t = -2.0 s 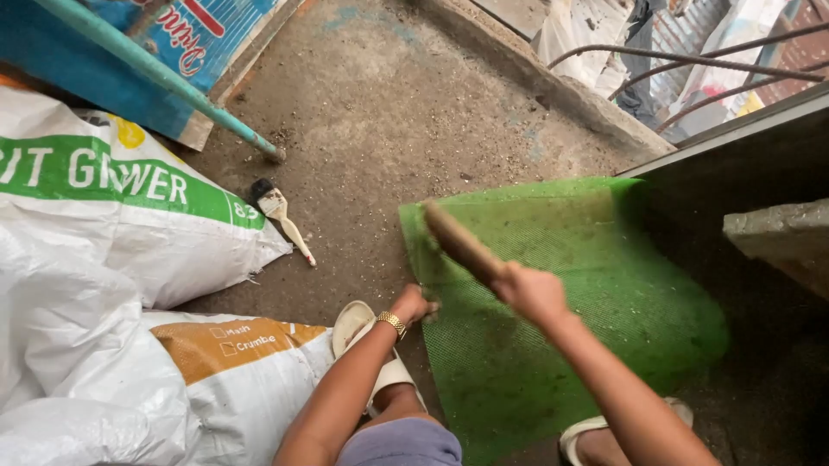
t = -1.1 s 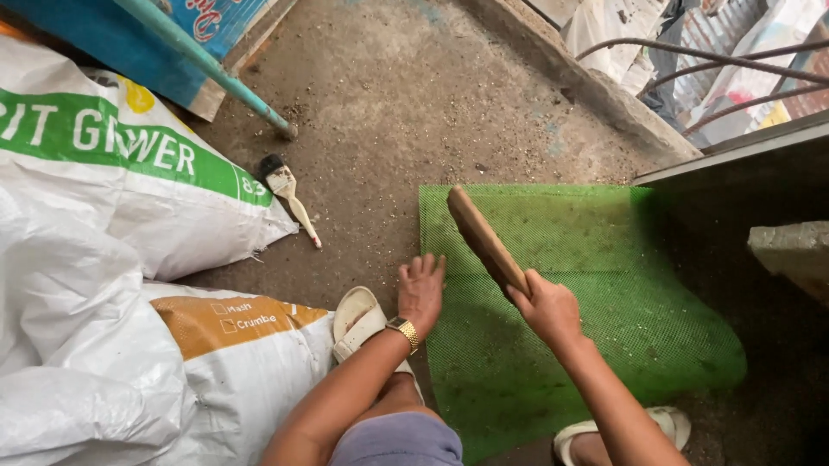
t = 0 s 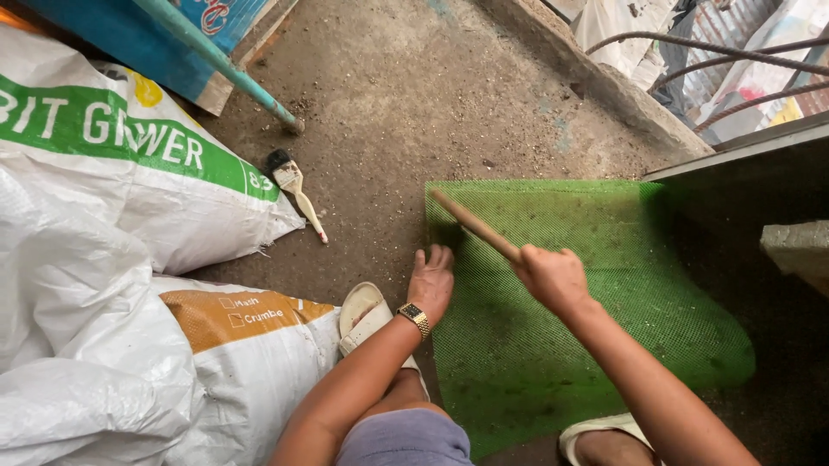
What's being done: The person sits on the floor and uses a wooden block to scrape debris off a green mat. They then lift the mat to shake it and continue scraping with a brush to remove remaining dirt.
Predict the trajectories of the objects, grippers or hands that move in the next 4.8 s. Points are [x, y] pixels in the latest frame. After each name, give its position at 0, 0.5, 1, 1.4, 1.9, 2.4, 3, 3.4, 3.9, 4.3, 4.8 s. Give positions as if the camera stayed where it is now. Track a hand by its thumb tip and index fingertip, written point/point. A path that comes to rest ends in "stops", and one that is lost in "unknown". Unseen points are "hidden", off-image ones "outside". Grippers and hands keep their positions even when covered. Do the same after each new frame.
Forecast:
green mesh mat: [570, 308] [568, 307] [569, 299] [568, 304] [566, 299] [569, 302] [564, 304] [566, 307] [570, 294] [550, 322] [537, 305]
wooden block: [479, 229] [481, 239] [468, 226] [478, 222] [490, 213] [480, 219] [459, 238] [517, 193] [489, 235] [490, 261] [635, 211]
left hand: [437, 276]/[446, 260] [434, 269]/[440, 258] [444, 269]/[449, 261] [440, 274]/[446, 261] [441, 272]/[446, 264] [440, 273]/[447, 260] [434, 275]/[443, 263] [440, 287]/[447, 262] [444, 275]/[431, 274] [425, 305]/[414, 307] [410, 316]/[397, 316]
right hand: [512, 265]/[523, 267] [516, 281]/[525, 283] [507, 266]/[516, 268] [510, 268]/[522, 270] [519, 262]/[533, 262] [513, 264]/[527, 265] [496, 266]/[506, 265] [523, 242]/[538, 245] [503, 283]/[515, 288] [499, 308]/[504, 313] [611, 251]/[614, 256]

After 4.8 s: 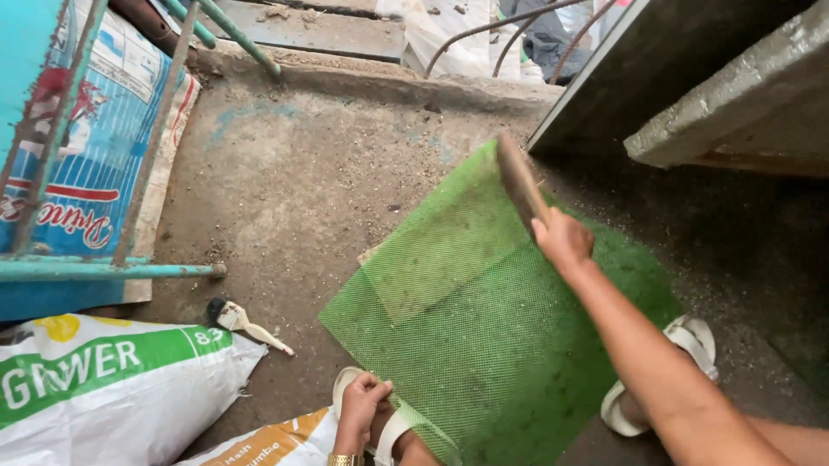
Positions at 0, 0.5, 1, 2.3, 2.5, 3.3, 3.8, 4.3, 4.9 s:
wooden block: [523, 186] [438, 257] [440, 287] [509, 218] [517, 211] [517, 213] [523, 205] [541, 192] [444, 271]
left hand: [391, 385]/[377, 393] [390, 391]/[379, 396] [393, 374]/[389, 374] stops
right hand: [525, 230]/[533, 231] [478, 271]/[485, 277] [489, 299]/[496, 302] [552, 246]/[550, 253] [552, 243]/[552, 240] [556, 243]/[554, 240] [551, 242]/[558, 239] [552, 238]/[556, 235] [506, 279]/[506, 290]

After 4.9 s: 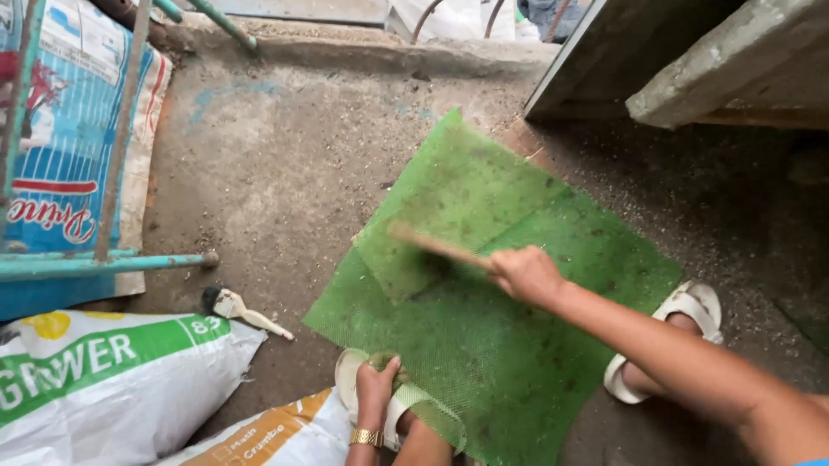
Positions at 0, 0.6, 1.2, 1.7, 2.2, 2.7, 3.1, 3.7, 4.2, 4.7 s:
green mesh mat: [486, 293] [487, 291] [490, 261] [487, 266] stops
wooden block: [443, 249] [459, 207] [516, 178] [468, 206] [501, 214] [468, 256] [434, 288] [424, 278] [391, 282] [446, 198]
left hand: [399, 361]/[397, 355] [399, 361]/[396, 355] [380, 329]/[371, 324] [403, 341]/[397, 344] [403, 342]/[399, 346] [403, 343]/[400, 357] [404, 343]/[400, 350] [405, 343]/[401, 354] [404, 346]/[400, 354] [405, 347]/[401, 364]
right hand: [507, 254]/[507, 265] [505, 241]/[507, 242] [533, 222]/[550, 224] [497, 245]/[504, 251] [515, 256]/[528, 257] [503, 299]/[511, 304] [483, 316]/[487, 316] [468, 311]/[476, 315] [448, 291]/[459, 299] [474, 240]/[478, 243]

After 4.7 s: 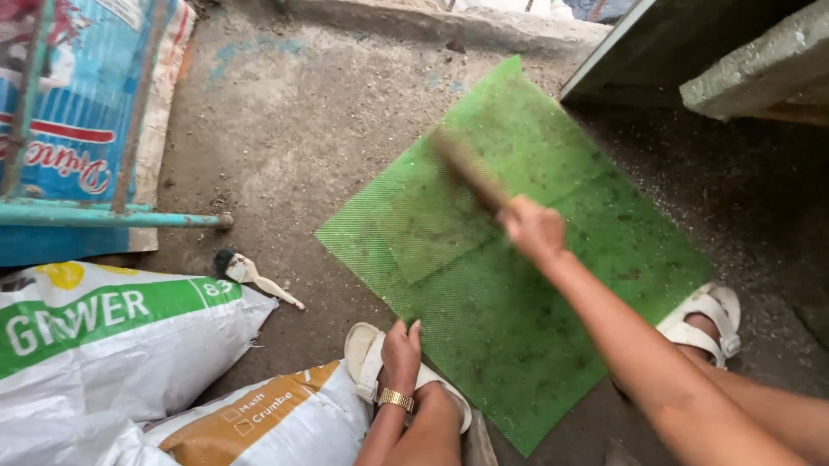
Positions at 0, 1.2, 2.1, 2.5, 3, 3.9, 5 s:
green mesh mat: [513, 252] [471, 228] [459, 239] [462, 244] [460, 247] [453, 245] [463, 248]
wooden block: [473, 175] [466, 220] [537, 203] [536, 224] [577, 200] [537, 205] [556, 215]
left hand: [417, 324]/[411, 340] [405, 315]/[392, 314] [398, 317]/[389, 312] [399, 317]/[385, 309] [399, 319]/[377, 310] [406, 320]/[388, 316] [405, 320]/[389, 315]
right hand: [498, 220]/[502, 225] [502, 257]/[506, 265] [558, 256]/[568, 265] [561, 264]/[575, 269] [581, 246]/[598, 247] [557, 246]/[571, 242] [569, 253]/[587, 246]

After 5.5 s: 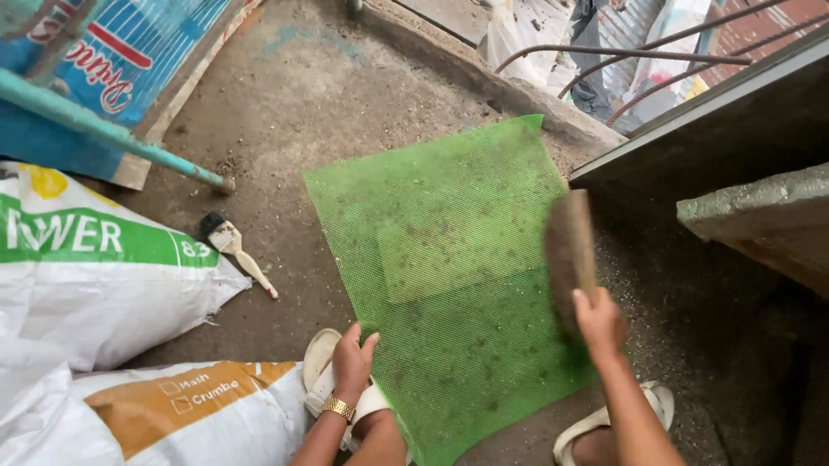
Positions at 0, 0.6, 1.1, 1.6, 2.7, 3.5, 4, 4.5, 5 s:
green mesh mat: [453, 285] [487, 291] [461, 257] [449, 232] [433, 243] [427, 235] stops
wooden block: [571, 259] [534, 228] [545, 251] [439, 269] [481, 275] [540, 255] [554, 237] [530, 226] [557, 209]
left hand: [376, 336]/[372, 327] [406, 358]/[407, 346] [382, 304]/[370, 294] [361, 309]/[362, 315] [349, 329]/[347, 344] [353, 331]/[351, 321] [354, 331]/[354, 326] [352, 331]/[357, 340] [353, 331]/[351, 322]
right hand: [569, 296]/[579, 303] [540, 277]/[543, 283] [551, 294]/[553, 304] [459, 316]/[467, 321] [515, 312]/[523, 317] [559, 297]/[567, 303] [558, 291]/[560, 298] [566, 265]/[565, 275] [558, 259]/[562, 268]

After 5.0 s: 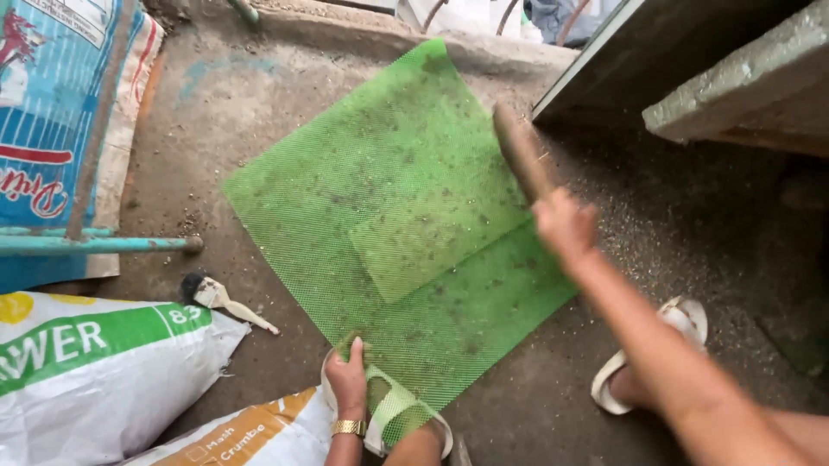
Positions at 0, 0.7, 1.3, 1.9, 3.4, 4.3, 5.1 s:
green mesh mat: [404, 227] [406, 226] [373, 196] [372, 195] [373, 193] [353, 195] [363, 199]
wooden block: [522, 155] [407, 275] [531, 190] [461, 214] [456, 252] [524, 177] [495, 241]
left hand: [358, 342]/[355, 333] [354, 341]/[351, 341] [347, 312]/[343, 310] [375, 340]/[371, 329] [373, 340]/[372, 327] [348, 340]/[353, 352] [352, 345]/[346, 334]
right hand: [539, 206]/[546, 214] [449, 322]/[456, 327] [543, 233]/[556, 236] [474, 253]/[482, 255] [496, 279]/[500, 272] [546, 225]/[556, 229] [522, 279]/[531, 282]

